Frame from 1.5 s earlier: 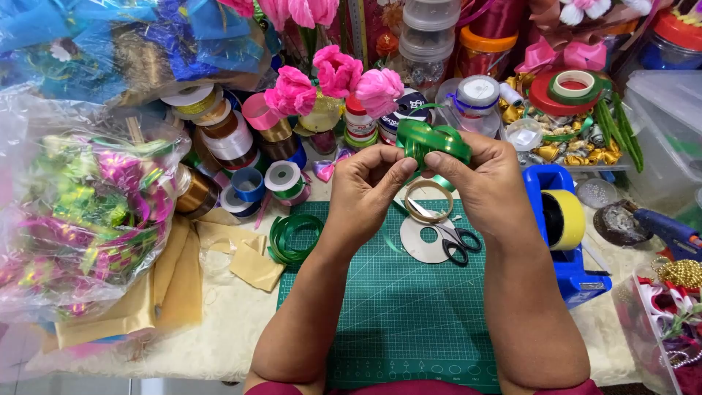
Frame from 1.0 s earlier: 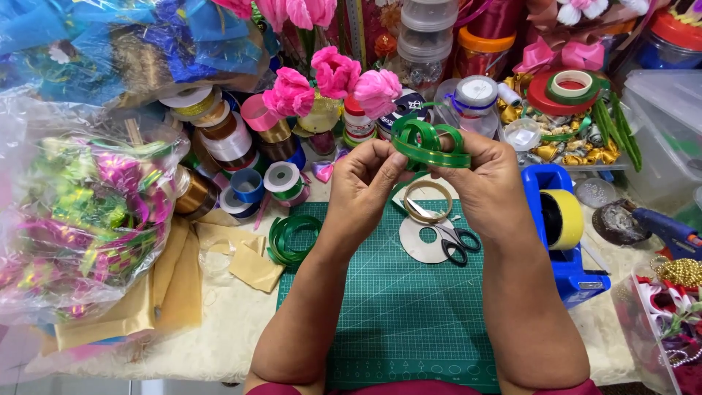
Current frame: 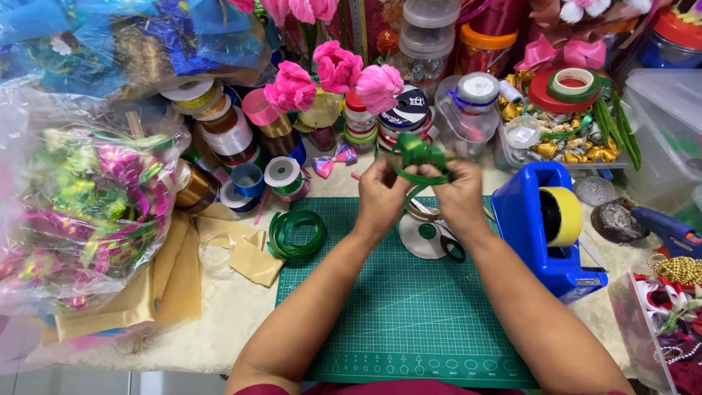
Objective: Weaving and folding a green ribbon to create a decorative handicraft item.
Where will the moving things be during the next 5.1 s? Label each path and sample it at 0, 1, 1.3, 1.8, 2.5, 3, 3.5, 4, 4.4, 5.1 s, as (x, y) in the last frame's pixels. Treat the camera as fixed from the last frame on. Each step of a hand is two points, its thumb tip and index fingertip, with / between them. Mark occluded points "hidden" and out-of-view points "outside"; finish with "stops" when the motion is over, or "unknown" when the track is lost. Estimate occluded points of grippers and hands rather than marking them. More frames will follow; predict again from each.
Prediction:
woven green ribbon piece: (420, 161) (389, 187) (384, 187) (388, 188) (386, 183) (387, 183) stops
left hand: (413, 167)/(411, 168) (387, 195)/(386, 191) (381, 192)/(384, 191) (381, 193)/(383, 193) (382, 193)/(382, 195) (385, 194)/(385, 197) (389, 199)/(387, 198) (384, 196)/(384, 196) (386, 199)/(380, 198) (389, 204)/(385, 201)
right hand: (420, 165)/(419, 166) (386, 195)/(387, 197) (387, 200)/(387, 200) (392, 197)/(391, 195) (407, 187)/(403, 185) (395, 196)/(396, 189) (386, 200)/(391, 195) (385, 191)/(385, 192) (389, 195)/(388, 192) (395, 198)/(397, 192)

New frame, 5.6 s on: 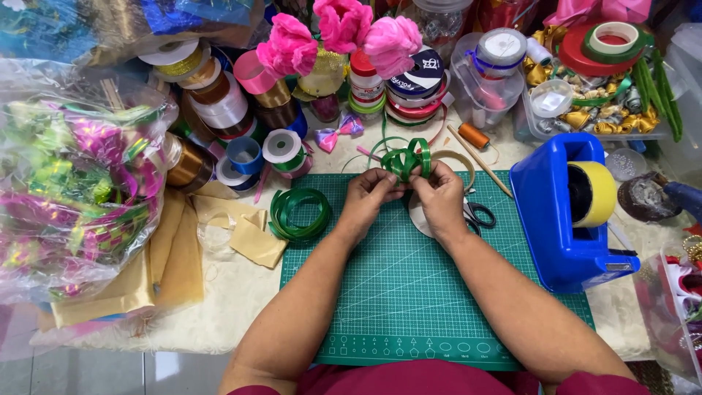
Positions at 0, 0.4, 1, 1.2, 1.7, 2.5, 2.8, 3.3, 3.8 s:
right hand: (412, 177)/(413, 172) (403, 179)/(408, 172) (400, 181)/(406, 174) (404, 177)/(412, 171) (395, 179)/(406, 172) (410, 183)/(410, 174) (417, 183)/(414, 177) (411, 179)/(406, 174) (405, 180)/(403, 171)

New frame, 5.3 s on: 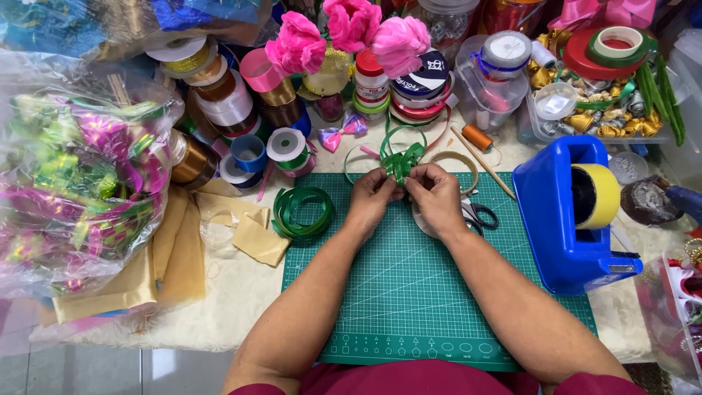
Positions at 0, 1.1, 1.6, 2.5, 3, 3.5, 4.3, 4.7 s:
left hand: (394, 176)/(399, 174) (390, 169)/(398, 174) (390, 175)/(399, 176) (392, 185)/(401, 164) (391, 179)/(387, 169) (413, 179)/(412, 175) (409, 176)/(414, 170) (404, 173)/(411, 172)
right hand: (402, 180)/(405, 177) (400, 183)/(405, 184) (397, 185)/(408, 187) (397, 185)/(402, 184) (401, 183)/(405, 185) (405, 180)/(410, 181) (412, 181)/(405, 187) (417, 176)/(420, 167)

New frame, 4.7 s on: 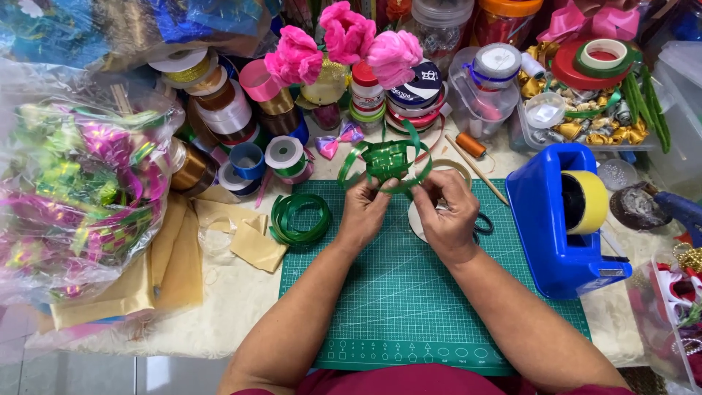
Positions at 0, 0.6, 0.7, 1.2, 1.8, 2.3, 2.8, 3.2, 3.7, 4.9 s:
woven green ribbon piece: (386, 160) (388, 162) (385, 160) (381, 157) (406, 172) (417, 178) (435, 202) (450, 220) (430, 193) (419, 194)
left hand: (400, 179)/(406, 178) (403, 180)/(403, 177) (398, 178)/(397, 174) (393, 177)/(393, 178) (410, 194)/(409, 189) (415, 200)/(417, 192) (428, 223)/(428, 217) (444, 240)/(443, 236) (429, 213)/(434, 217) (414, 211)/(409, 217)
right hand: (412, 182)/(415, 174) (413, 181)/(416, 185) (419, 184)/(421, 186) (433, 179)/(435, 166) (455, 162)/(455, 156) (444, 172)/(460, 139) (463, 162)/(459, 158) (495, 143)/(490, 141) (455, 166)/(483, 129) (497, 142)/(504, 137)

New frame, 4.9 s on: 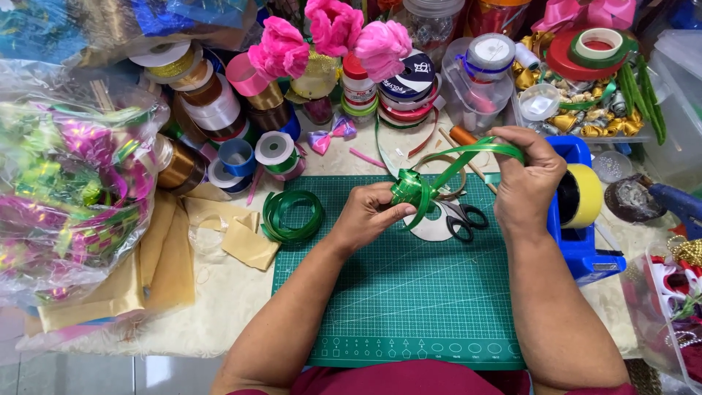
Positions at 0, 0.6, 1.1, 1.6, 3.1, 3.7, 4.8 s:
woven green ribbon piece: (411, 190) (391, 173) (407, 180) (399, 172) (402, 181) (404, 182) (346, 146)
white cardboard spool disc: (431, 217) (431, 217) (431, 217) (431, 217) (431, 217) (431, 217) (426, 195)
left hand: (407, 207)/(402, 213) (396, 190)/(395, 185) (408, 203)/(407, 194) (396, 192)/(395, 184) (396, 194)/(397, 197) (403, 198)/(398, 193) (355, 164)/(360, 165)
right hand: (489, 136)/(496, 131) (462, 160)/(486, 112) (427, 176)/(426, 169) (441, 168)/(436, 164) (409, 187)/(413, 180) (406, 187)/(414, 181) (415, 210)/(412, 208)

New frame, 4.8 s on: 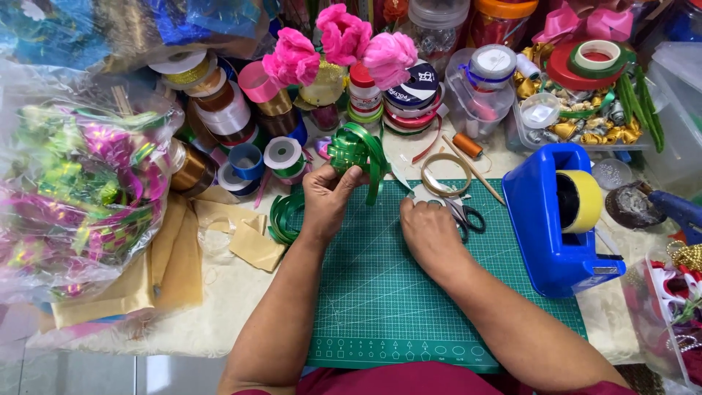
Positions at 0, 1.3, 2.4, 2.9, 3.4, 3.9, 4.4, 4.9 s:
woven green ribbon piece: (351, 153) (377, 132) (375, 131) (381, 134) (380, 146) (368, 148) (364, 112) (422, 121)
left hand: (359, 169)/(364, 171) (391, 161)/(392, 152) (381, 162)/(380, 152) (385, 160)/(386, 151) (384, 181)/(385, 175) (364, 184)/(373, 178) (367, 130)/(378, 131) (434, 155)/(433, 158)
right hand: (417, 215)/(413, 214) (301, 327)/(288, 319) (433, 172)/(421, 147) (466, 157)/(456, 149) (509, 138)/(500, 137) (524, 145)/(508, 166) (489, 157)/(476, 177) (471, 157)/(481, 124)

